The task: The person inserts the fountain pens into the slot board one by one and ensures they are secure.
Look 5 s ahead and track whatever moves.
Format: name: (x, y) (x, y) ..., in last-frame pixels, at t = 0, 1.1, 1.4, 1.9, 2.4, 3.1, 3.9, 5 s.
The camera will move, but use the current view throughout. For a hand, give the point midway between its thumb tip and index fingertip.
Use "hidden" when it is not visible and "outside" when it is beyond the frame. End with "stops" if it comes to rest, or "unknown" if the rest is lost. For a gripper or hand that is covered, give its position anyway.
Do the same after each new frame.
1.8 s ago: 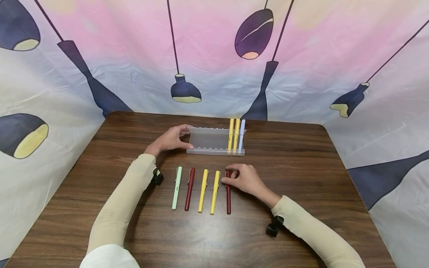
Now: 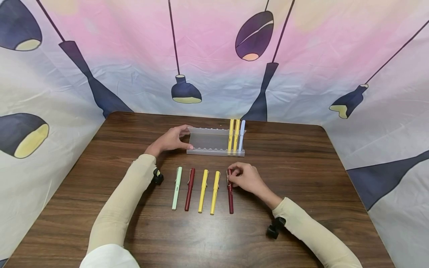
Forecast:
dark red fountain pen: (230, 191) (231, 187) (233, 178) (232, 165) (232, 153) (230, 136) (228, 133) (225, 135)
right hand: (223, 174) (224, 168) (226, 160) (227, 147) (228, 135) (227, 122) (224, 121) (221, 124)

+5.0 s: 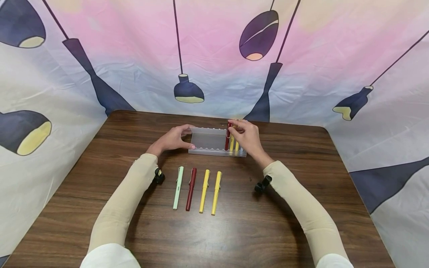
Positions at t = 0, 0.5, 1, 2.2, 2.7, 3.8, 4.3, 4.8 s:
right hand: (223, 124) (223, 123) (223, 122) (223, 134) (221, 150) (214, 173) (212, 176) (210, 176)

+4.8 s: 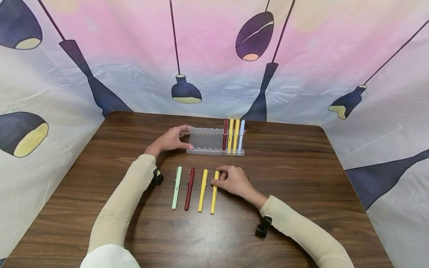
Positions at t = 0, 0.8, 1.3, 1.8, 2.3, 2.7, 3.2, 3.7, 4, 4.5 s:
yellow fountain pen: (214, 192) (215, 193) (215, 192) (217, 192) (218, 189) (220, 179) (224, 164) (225, 152) (224, 144) (223, 135)
right hand: (208, 176) (207, 178) (208, 177) (208, 177) (209, 172) (212, 162) (217, 146) (217, 134) (217, 127) (217, 118)

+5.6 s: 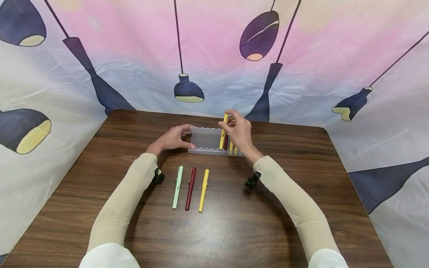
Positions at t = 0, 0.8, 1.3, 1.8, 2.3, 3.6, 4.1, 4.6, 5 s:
right hand: (216, 117) (214, 124) (215, 124) (216, 123) (216, 121) (218, 125) (212, 139) (208, 153) (205, 163)

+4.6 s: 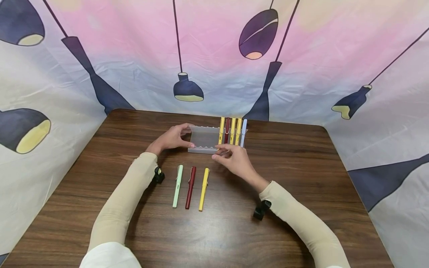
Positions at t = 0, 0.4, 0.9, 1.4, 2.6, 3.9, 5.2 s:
yellow fountain pen: (204, 189) (204, 189) (204, 189) (203, 189) (204, 190) (204, 189) (210, 170)
right hand: (208, 152) (205, 162) (202, 170) (199, 173) (198, 175) (198, 173) (203, 152)

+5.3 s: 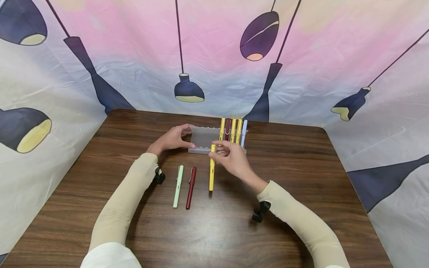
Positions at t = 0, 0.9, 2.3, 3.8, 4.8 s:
yellow fountain pen: (212, 167) (220, 142) (218, 131) (216, 135) (216, 134)
right hand: (205, 149) (213, 127) (211, 116) (209, 121) (209, 119)

